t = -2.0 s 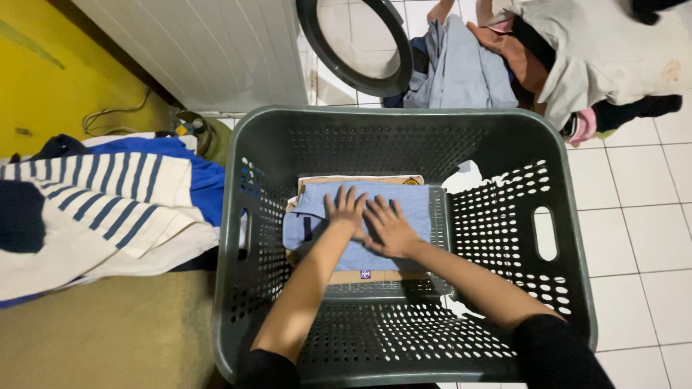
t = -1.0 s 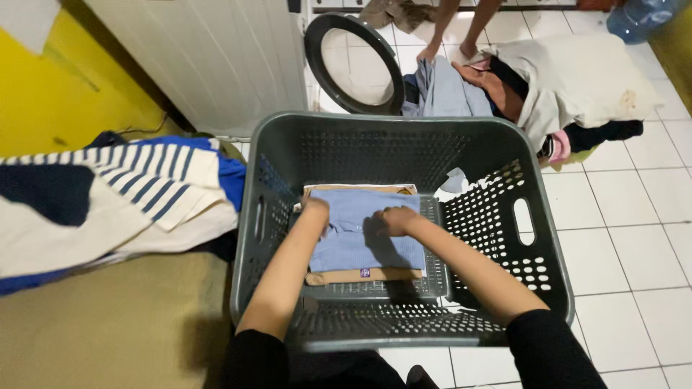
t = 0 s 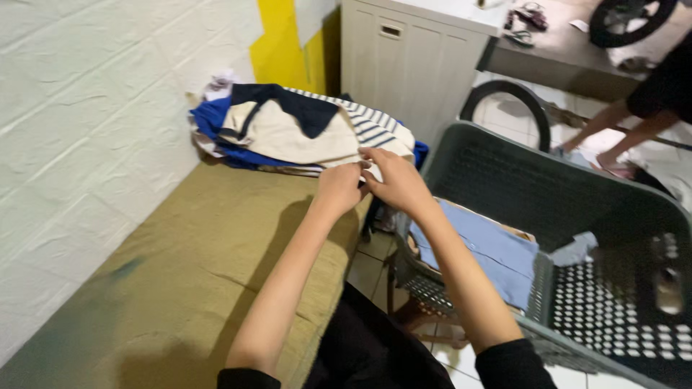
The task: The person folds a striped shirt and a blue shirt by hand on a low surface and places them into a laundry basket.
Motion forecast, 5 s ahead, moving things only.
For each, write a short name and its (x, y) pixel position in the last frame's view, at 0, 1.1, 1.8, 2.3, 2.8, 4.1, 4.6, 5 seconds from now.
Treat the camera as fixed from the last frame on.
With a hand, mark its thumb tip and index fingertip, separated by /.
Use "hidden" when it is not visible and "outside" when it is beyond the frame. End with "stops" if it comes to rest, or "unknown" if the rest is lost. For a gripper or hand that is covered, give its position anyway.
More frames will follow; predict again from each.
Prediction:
cream and navy striped shirt: (308, 132) (335, 138) (323, 128) (328, 134) (318, 161) (187, 241) (114, 296) (131, 365)
left hand: (369, 186)/(367, 170) (275, 153)/(280, 153) (230, 150)/(243, 133) (245, 158)/(251, 145) (205, 172)/(209, 168) (2, 258)/outside outside outside
right hand: (364, 173)/(361, 149) (300, 139)/(299, 133) (288, 161)/(275, 119) (286, 147)/(271, 121) (274, 171)/(260, 147) (205, 189)/(185, 174) (174, 165)/(144, 142) (179, 241)/(169, 223)

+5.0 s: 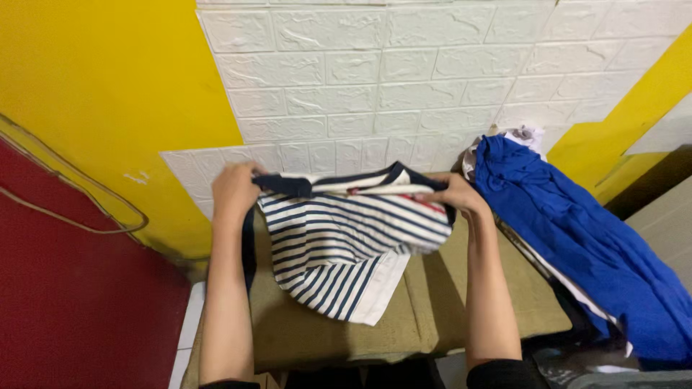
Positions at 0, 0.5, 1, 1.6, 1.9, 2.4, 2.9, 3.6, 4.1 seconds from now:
cream and navy striped shirt: (341, 238) (363, 268) (546, 177) (471, 217) (447, 215) (368, 226) (353, 228) (354, 226) (366, 236)
left hand: (254, 185)/(262, 175) (319, 238)/(327, 232) (440, 136)/(461, 118) (420, 187)/(417, 204) (381, 169)/(376, 166) (290, 181)/(290, 175) (315, 229)/(316, 227) (322, 278)/(330, 270) (341, 278)/(349, 278)
right hand: (420, 203)/(421, 187) (413, 253)/(407, 242) (584, 227)/(599, 217) (451, 251)/(447, 242) (412, 258)/(410, 250) (295, 270)/(286, 258) (326, 263)/(325, 250) (460, 228)/(452, 215) (457, 288)/(450, 287)

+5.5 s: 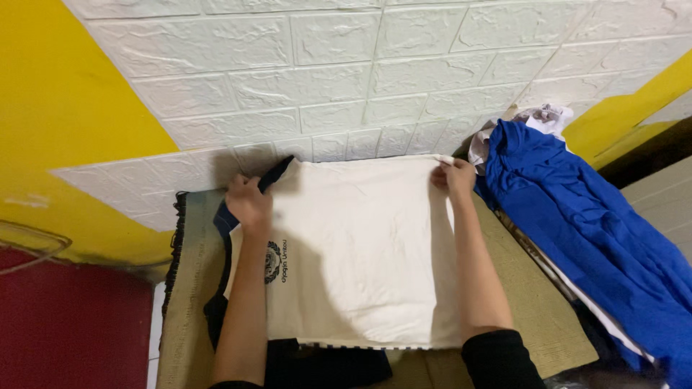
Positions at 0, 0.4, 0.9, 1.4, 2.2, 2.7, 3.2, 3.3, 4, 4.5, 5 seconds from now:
cream and navy striped shirt: (346, 254) (348, 254) (348, 254) (348, 254) (348, 254) (350, 260) (343, 259) (338, 262) (331, 275) (329, 274) (341, 260)
left hand: (270, 189)/(258, 182) (318, 196)/(294, 177) (306, 204)/(293, 182) (324, 260)/(322, 233) (292, 310)/(289, 276) (264, 297)/(271, 283) (250, 313)/(244, 292) (239, 319)/(237, 296) (200, 338)/(207, 326) (213, 294)/(192, 295) (233, 224)/(215, 229)
right hand: (442, 164)/(441, 164) (347, 210)/(349, 188) (427, 199)/(433, 182) (386, 247)/(388, 223) (420, 283)/(424, 255) (339, 370)/(347, 365) (311, 315)/(312, 289) (321, 323)/(318, 307) (312, 347)/(287, 347) (298, 360)/(283, 359) (303, 376)/(298, 361)

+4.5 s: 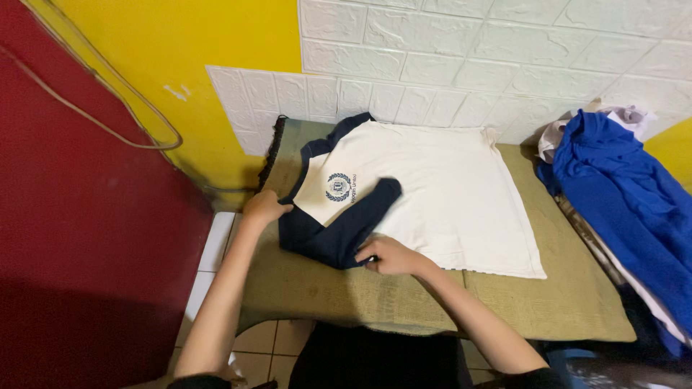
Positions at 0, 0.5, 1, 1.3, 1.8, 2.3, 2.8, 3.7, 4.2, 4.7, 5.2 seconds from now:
cream and navy striped shirt: (413, 198) (415, 200) (411, 201) (413, 197) (424, 190) (424, 190) (424, 190) (422, 185) (413, 177) stops
left hand: (293, 208)/(275, 205) (318, 156)/(301, 158) (320, 147)/(308, 141) (308, 137)/(300, 130) (384, 165)/(378, 150) (362, 158)/(355, 140) (363, 219)/(361, 201) (333, 193)/(331, 189) (322, 179)/(319, 161) (374, 184)/(376, 174) (370, 190)/(364, 177)
right hand: (367, 267)/(354, 264) (370, 280)/(365, 269) (459, 158)/(467, 148) (470, 155)/(482, 143) (411, 179)/(409, 161) (450, 187)/(460, 174) (491, 216)/(497, 199) (532, 246)/(528, 242) (524, 210)/(525, 207) stops

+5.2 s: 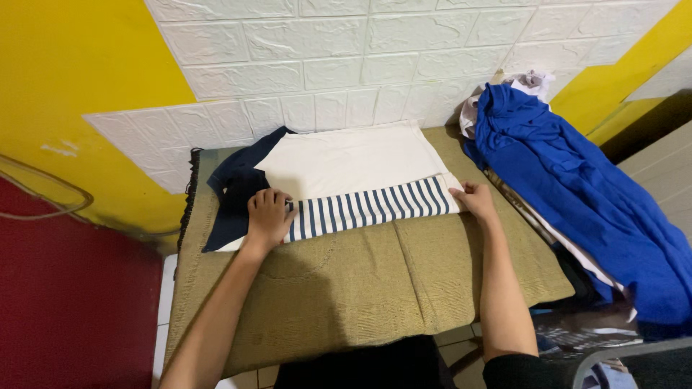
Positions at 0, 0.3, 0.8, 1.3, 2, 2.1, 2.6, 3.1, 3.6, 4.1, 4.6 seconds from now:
cream and navy striped shirt: (337, 186) (338, 187) (323, 191) (323, 191) (325, 190) (326, 189) (334, 188) (334, 188) (331, 187) (335, 189) (337, 188)
left hand: (297, 211)/(287, 199) (257, 216)/(247, 207) (213, 238)/(208, 242) (224, 245)/(215, 241) (220, 240)/(212, 239) (221, 241)/(210, 242) (217, 253)/(206, 250) (217, 258)/(206, 253) (209, 258)/(204, 251) (306, 206)/(303, 204) (305, 202)/(297, 204)
right hand: (451, 191)/(453, 191) (447, 189)/(451, 183) (322, 239)/(314, 227) (346, 210)/(342, 193) (453, 190)/(454, 192) (451, 201)/(452, 203) (461, 204)/(465, 200) (463, 203)/(463, 200) (460, 202)/(461, 198) (454, 197)/(456, 197) (457, 194)/(460, 194)

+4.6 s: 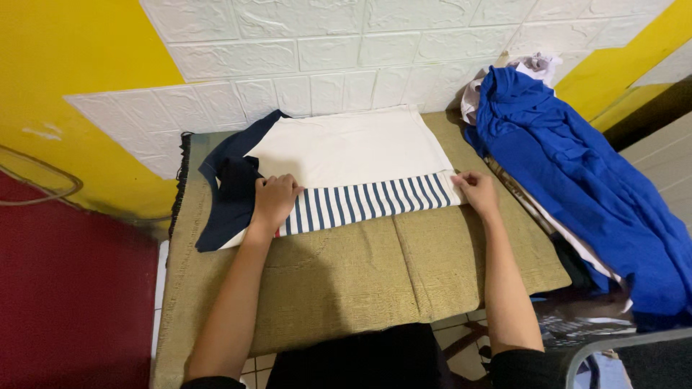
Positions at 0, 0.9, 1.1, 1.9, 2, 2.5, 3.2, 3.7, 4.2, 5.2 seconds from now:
left hand: (302, 187)/(294, 189) (301, 193)/(295, 195) (301, 192)/(294, 192) (219, 226)/(203, 227) (218, 228)/(204, 230) (202, 229)/(194, 225) (218, 244)/(210, 242) (212, 236)/(200, 233) (207, 240)/(200, 230) (255, 199)/(255, 196)
right hand: (456, 181)/(459, 181) (457, 188)/(459, 185) (459, 186)/(460, 184) (456, 193)/(458, 187) (458, 194)/(458, 189) (458, 190)/(460, 184) (457, 194)/(459, 192) (460, 191)/(459, 188) (460, 195)/(460, 191) (459, 189)/(463, 187)

